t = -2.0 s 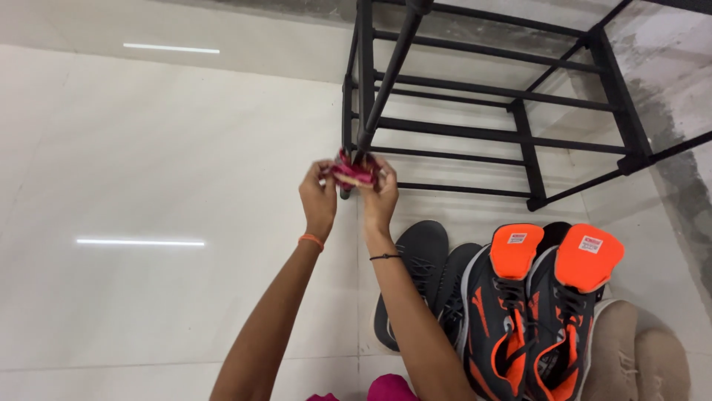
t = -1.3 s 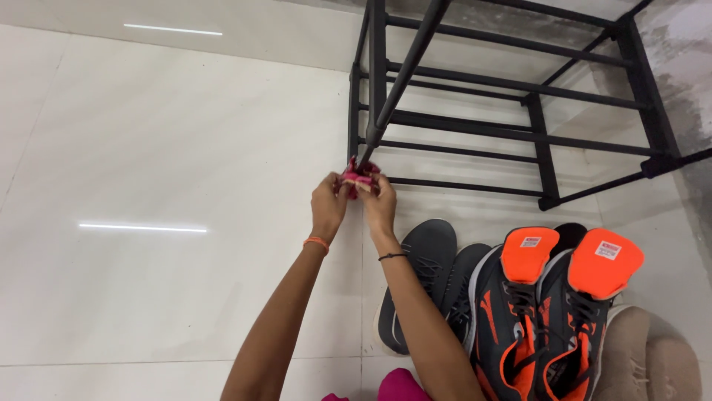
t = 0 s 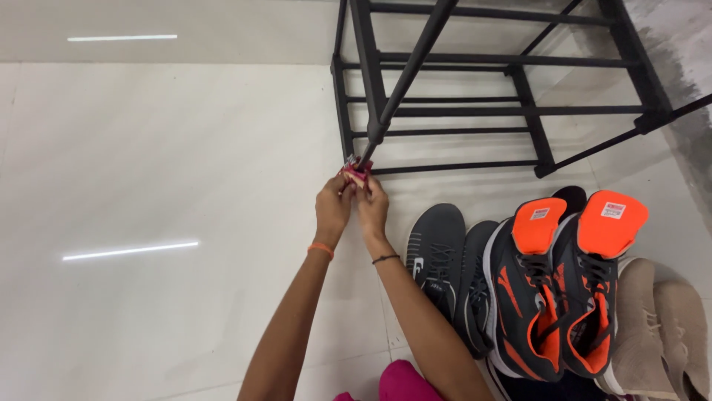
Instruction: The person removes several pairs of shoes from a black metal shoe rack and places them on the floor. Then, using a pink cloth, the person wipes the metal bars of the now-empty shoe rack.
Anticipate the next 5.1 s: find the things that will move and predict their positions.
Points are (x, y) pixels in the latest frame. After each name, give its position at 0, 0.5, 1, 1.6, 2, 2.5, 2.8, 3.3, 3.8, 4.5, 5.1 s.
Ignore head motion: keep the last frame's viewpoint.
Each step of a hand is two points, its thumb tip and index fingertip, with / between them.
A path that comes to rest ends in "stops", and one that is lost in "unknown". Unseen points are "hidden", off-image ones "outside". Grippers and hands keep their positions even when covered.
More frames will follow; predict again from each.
pink patterned cloth: (356, 172) (372, 123) (349, 176) (349, 178) (373, 127) (402, 95) (405, 83) outside outside outside outside
left hand: (350, 184)/(349, 176) (364, 133)/(365, 112) (342, 186)/(342, 173) (339, 186)/(343, 169) (357, 139)/(357, 105) (382, 103)/(388, 77) (382, 90)/(383, 45) outside outside outside outside
right hand: (358, 181)/(360, 169) (379, 142)/(387, 123) (356, 184)/(362, 169) (352, 184)/(360, 170) (374, 144)/(386, 131) (392, 99)/(418, 84) (396, 99)/(417, 77) outside (461, 31)/(501, 2) outside outside

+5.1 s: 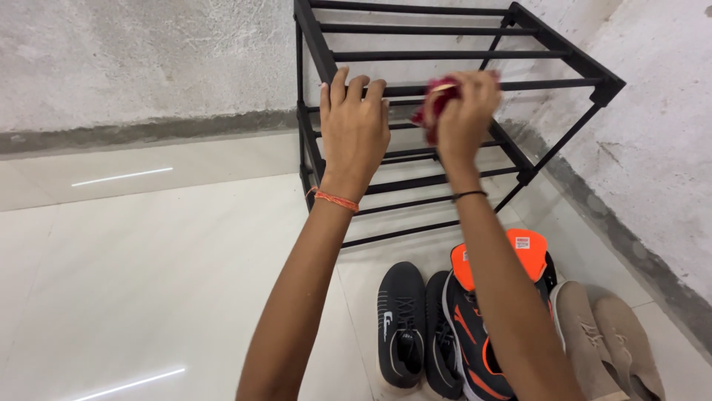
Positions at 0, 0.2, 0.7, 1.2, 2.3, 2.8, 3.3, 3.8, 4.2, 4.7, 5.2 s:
pink patterned cloth: (445, 102) (385, 83) (384, 75) hidden (425, 76) (516, 86) (412, 72) (536, 83) (384, 90) (504, 88) (525, 87)
left hand: (381, 100)/(379, 83) (390, 85)/(374, 67) (381, 81)/(374, 62) (373, 82)/(371, 58) (403, 84)/(376, 44) (365, 88)/(368, 62) (359, 91)/(366, 49) (347, 92)/(364, 62) (352, 98)/(361, 56) (363, 99)/(364, 64) (391, 96)/(402, 64)
right hand: (458, 101)/(451, 75) (379, 92)/(382, 83) (358, 82)/(372, 70) (358, 101)/(371, 72) (364, 91)/(369, 64) (512, 74)/(514, 67) (358, 102)/(364, 67) (543, 71)/(537, 69) (391, 76)/(386, 74) (515, 79)/(507, 70) (530, 89)/(519, 69)

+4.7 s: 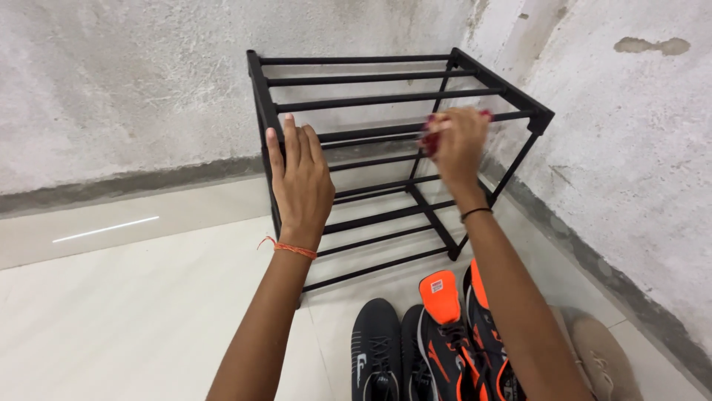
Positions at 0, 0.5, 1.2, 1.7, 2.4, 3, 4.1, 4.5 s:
pink patterned cloth: (443, 133) (462, 130) (452, 129) (395, 137) (342, 136) (326, 133) (271, 124) (294, 123)
left hand: (306, 159)/(303, 127) (334, 153)/(339, 124) (335, 157)/(344, 127) (304, 167)/(311, 127) (308, 153)/(304, 118) (283, 153)/(277, 118) (300, 146)/(285, 144) (297, 126)/(274, 111)
right hand: (451, 125)/(444, 117) (467, 132)/(455, 115) (456, 130)/(446, 116) (400, 141)/(391, 124) (330, 152)/(321, 129) (342, 123)/(334, 124) (316, 140)/(311, 121) (319, 140)/(311, 125)

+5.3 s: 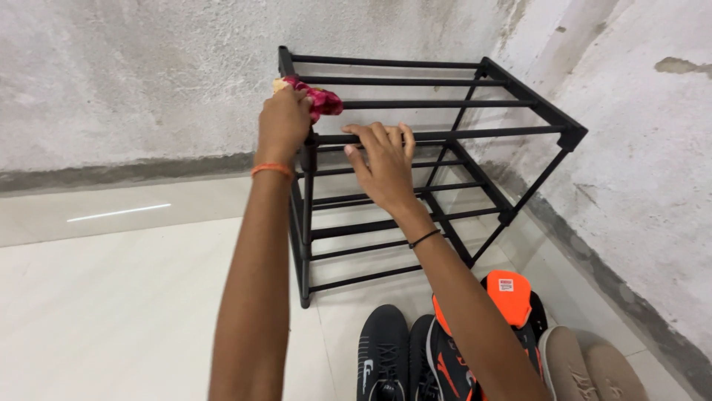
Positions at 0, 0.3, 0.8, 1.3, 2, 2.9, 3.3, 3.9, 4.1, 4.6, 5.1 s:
pink patterned cloth: (310, 97) (316, 118) (311, 114) (307, 105) (300, 75) (299, 77) (303, 86) (305, 60) (303, 58) (304, 86) (314, 110)
left hand: (310, 98)/(307, 101) (317, 132)/(311, 138) (316, 128)/(307, 134) (311, 127)/(311, 126) (295, 89)/(291, 86) (295, 94)/(293, 98) (297, 102)/(294, 98) (293, 64)/(291, 62) (293, 66)/(291, 65) (295, 107)/(292, 110) (307, 130)/(302, 121)
right hand: (346, 149)/(344, 132) (344, 148)/(349, 136) (343, 154)/(346, 133) (345, 158)/(345, 137) (338, 166)/(341, 145) (337, 163)/(343, 144) (335, 165)/(341, 145) (338, 157)/(346, 142) (337, 158)/(346, 143) (333, 163)/(342, 142) (333, 163)/(342, 143)

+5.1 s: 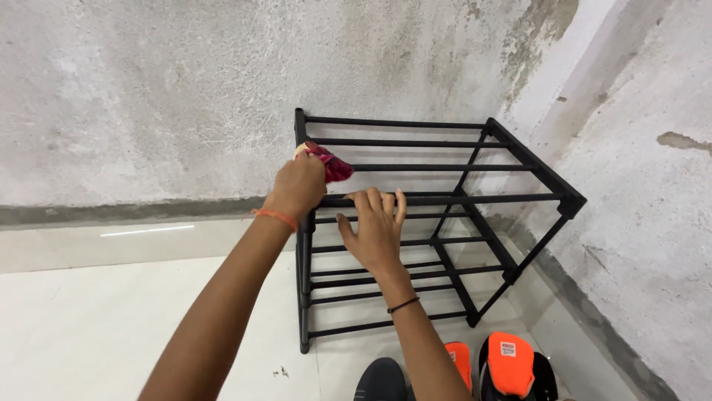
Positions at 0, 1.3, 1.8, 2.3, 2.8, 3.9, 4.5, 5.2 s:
pink patterned cloth: (326, 163) (324, 144) (331, 189) (319, 134) (323, 116) (326, 167) (319, 114) (324, 151)
left hand: (318, 180)/(314, 172) (317, 160)/(310, 154) (341, 213)/(325, 213) (319, 143)/(311, 142) (312, 120)/(309, 119) (323, 188)/(316, 187) (316, 122)/(308, 124) (322, 164)/(313, 164)

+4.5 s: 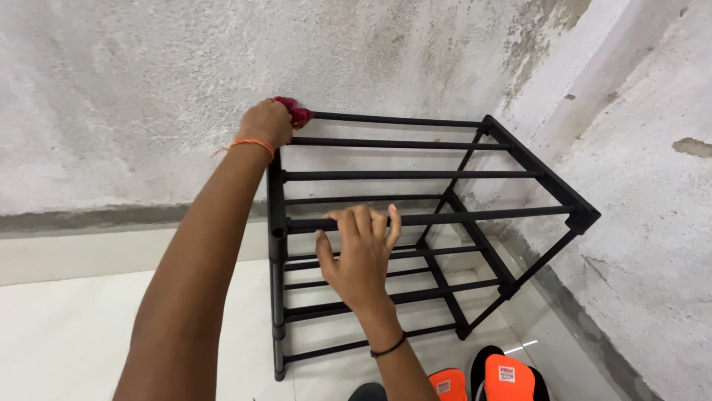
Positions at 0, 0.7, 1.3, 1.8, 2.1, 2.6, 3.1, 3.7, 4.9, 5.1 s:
pink patterned cloth: (293, 111) (296, 158) (297, 171) (291, 112) (293, 112) (297, 157) (302, 178) (298, 125) (296, 189) (299, 157)
left hand: (289, 121)/(280, 122) (294, 173)/(284, 172) (287, 191)/(282, 181) (293, 128)/(282, 121) (286, 123)/(279, 116) (288, 179)/(282, 176) (293, 204)/(283, 182) (286, 132)/(277, 120) (291, 204)/(281, 203) (289, 157)/(278, 152)

